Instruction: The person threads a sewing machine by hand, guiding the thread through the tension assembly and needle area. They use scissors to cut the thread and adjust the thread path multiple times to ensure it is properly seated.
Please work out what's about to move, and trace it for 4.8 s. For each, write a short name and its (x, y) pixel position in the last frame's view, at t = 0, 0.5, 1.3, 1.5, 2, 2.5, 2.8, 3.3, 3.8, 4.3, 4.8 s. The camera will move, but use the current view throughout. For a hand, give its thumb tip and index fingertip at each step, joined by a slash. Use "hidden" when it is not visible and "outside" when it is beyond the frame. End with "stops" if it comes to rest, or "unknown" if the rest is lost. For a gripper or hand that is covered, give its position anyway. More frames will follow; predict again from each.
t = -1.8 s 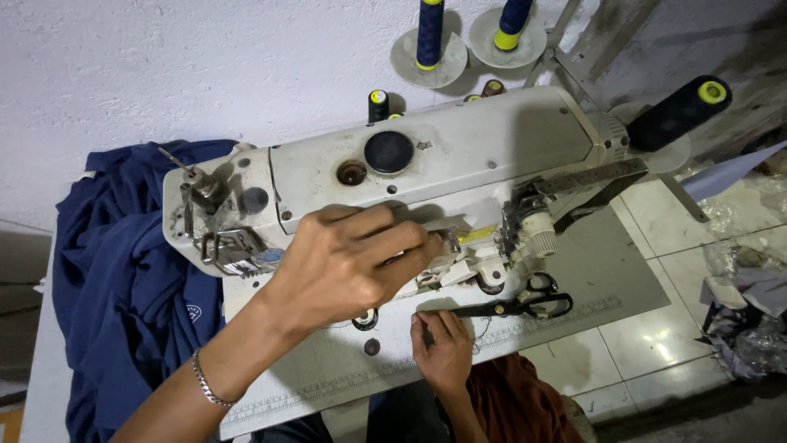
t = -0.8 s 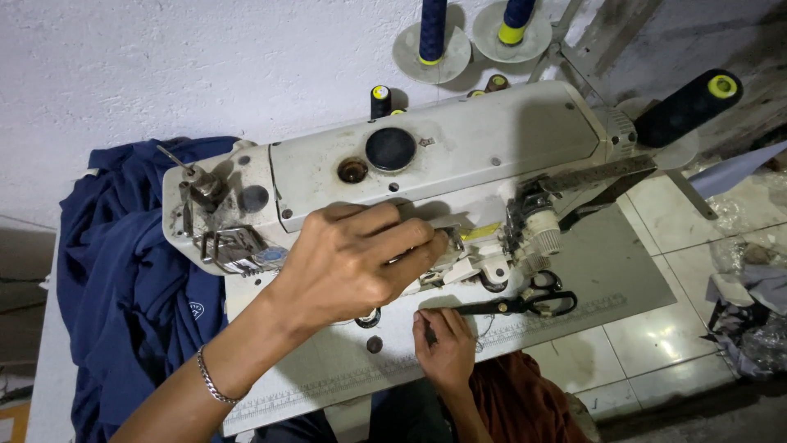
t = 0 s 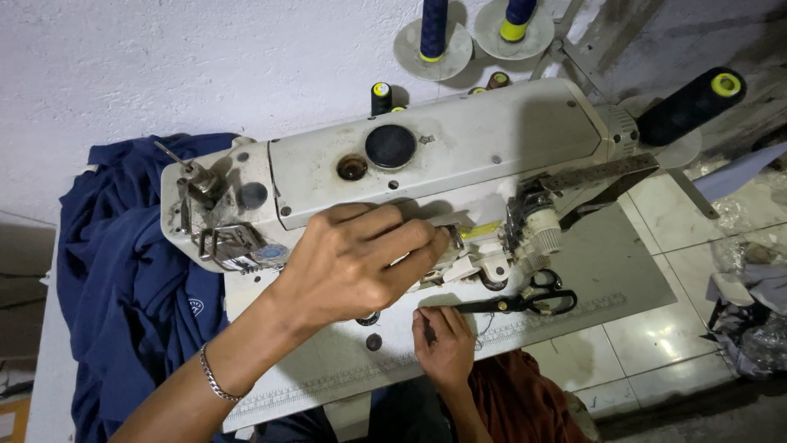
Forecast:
left hand: (423, 228)/(426, 243) (421, 228)/(423, 243) (391, 241)/(411, 247) (372, 247)/(378, 278) (383, 234)/(429, 222) (420, 271)/(420, 257) (423, 371)/(427, 356) outside/(357, 424) outside/(390, 435) outside outside/(331, 420)
right hand: (417, 313)/(419, 312) (418, 313)/(419, 312) (420, 314)/(419, 312) (419, 314)/(419, 313) (418, 314)/(418, 315) (422, 316)/(423, 314) (449, 344)/(451, 323) (360, 408)/(356, 375) outside (459, 424)/(455, 414) (501, 409)/(499, 399)

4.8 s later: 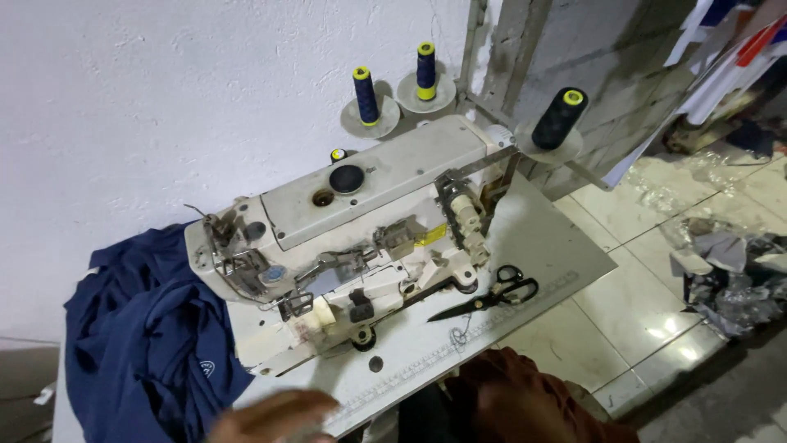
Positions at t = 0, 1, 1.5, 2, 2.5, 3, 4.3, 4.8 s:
dark sewing thread: hidden hidden (348, 87) outside outside outside hidden outside
left hand: (322, 437)/(342, 402) (353, 139)/(346, 121) (350, 89)/(352, 86) outside outside outside outside outside
right hand: (495, 388)/(493, 381) (530, 259)/(531, 261) (539, 259)/(538, 265) outside outside outside outside unknown

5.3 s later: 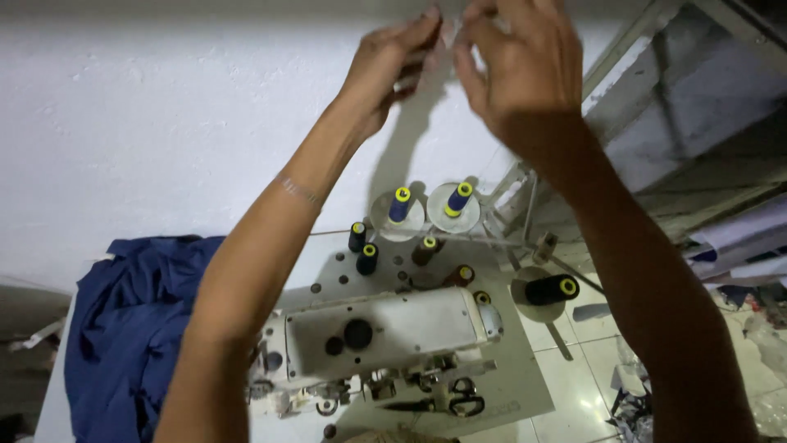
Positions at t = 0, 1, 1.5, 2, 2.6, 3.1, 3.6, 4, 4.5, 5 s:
dark sewing thread: (445, 27) (413, 182) (452, 228) (451, 191) (445, 187) (440, 187) (423, 249) (434, 359) (446, 373) (444, 373)
left hand: (442, 12)/(452, 29) (418, 202)/(421, 201) (444, 289)/(447, 276) (426, 269)/(425, 254) (432, 254)/(430, 233) (436, 245)/(431, 246) (423, 301)/(420, 300) (435, 368)/(435, 365) (443, 400)/(439, 384) (444, 394)/(437, 381)
right hand: (457, 54)/(466, 58) (436, 237)/(436, 232) (446, 311)/(420, 257) (456, 236)/(456, 228) (445, 230)/(461, 238) (446, 238)/(451, 237) (447, 296)/(425, 293) (450, 369)/(439, 366) (468, 383)/(474, 380) (463, 374)/(467, 375)

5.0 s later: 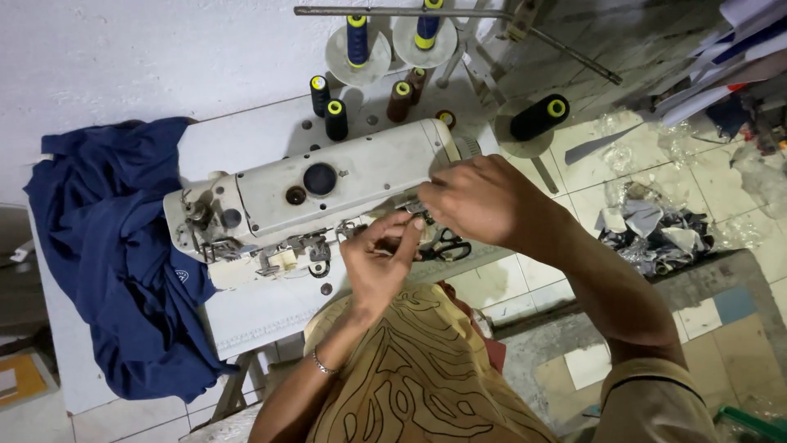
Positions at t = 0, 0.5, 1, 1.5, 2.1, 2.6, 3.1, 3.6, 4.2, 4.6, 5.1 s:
dark sewing thread: (419, 207) (415, 207) (410, 221) (429, 224) (411, 226) (403, 234) (404, 228) stops
left hand: (420, 226)/(412, 215) (419, 217)/(405, 229) (418, 239)/(408, 261) (419, 243)/(421, 230) (397, 238)/(394, 228) (393, 245)/(392, 238) (391, 251)/(389, 245) (390, 252)/(387, 245) (386, 255)/(386, 250) stops
right hand: (439, 206)/(444, 207) (427, 200)/(433, 200) (440, 227)/(417, 223) (440, 214)/(437, 216) (442, 217)/(439, 221) (440, 229)/(432, 229) (436, 227)/(433, 227) (436, 225)/(432, 227) (441, 231)/(431, 220) (435, 229)/(429, 221) (422, 222)/(426, 224)

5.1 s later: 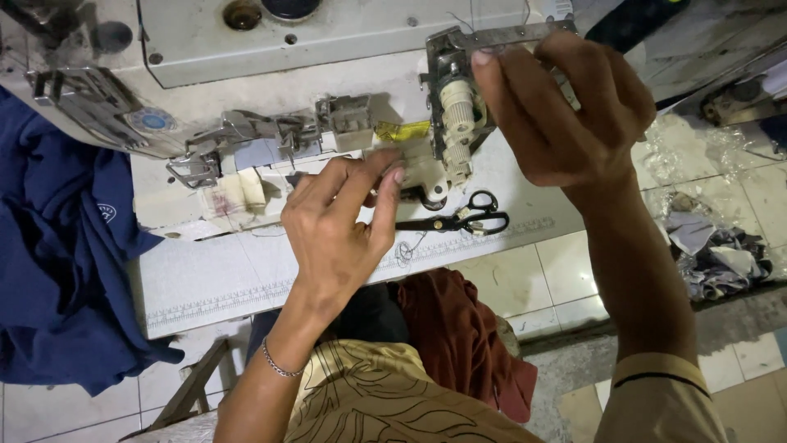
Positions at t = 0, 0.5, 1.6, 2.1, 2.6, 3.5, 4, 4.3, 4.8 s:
dark sewing thread: (437, 81) (439, 130) (489, 77) (474, 93) (441, 178) (479, 140) (461, 119) (449, 120) (433, 123)
left hand: (393, 169)/(393, 162) (385, 203)/(383, 187) (350, 259)/(346, 239) (373, 272)/(371, 253) (379, 261)/(379, 240) (465, 176)/(474, 164) (427, 163)/(436, 153) (417, 164)/(423, 156) (394, 163)/(401, 159)
right hand: (480, 55)/(485, 67) (502, 93)/(490, 103) (480, 85)/(474, 105) (483, 90)/(480, 102) (482, 140)/(478, 148) (480, 114)/(503, 90) (476, 104)/(483, 83) (474, 106)/(478, 79) (464, 120)/(471, 80)

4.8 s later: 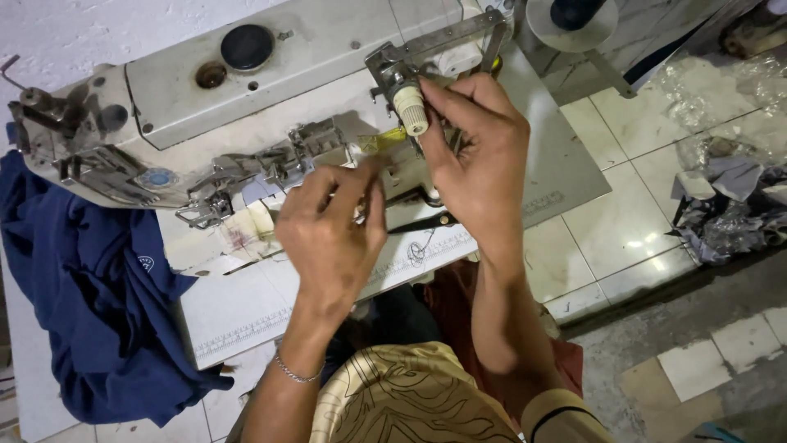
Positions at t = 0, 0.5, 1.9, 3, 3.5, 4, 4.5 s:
dark sewing thread: (398, 126) (376, 103) (374, 107) (346, 90) (356, 96) hidden hidden
left hand: (373, 169)/(377, 164) (319, 121)/(326, 127) (311, 140)/(316, 148) (250, 113)/(255, 111) (213, 76)/(161, 142) unknown
right hand: (427, 116)/(423, 79) (433, 118)/(427, 80) (448, 83)/(443, 83) (440, 96)/(439, 78) (459, 71)/(443, 77) outside/(471, 20) unknown

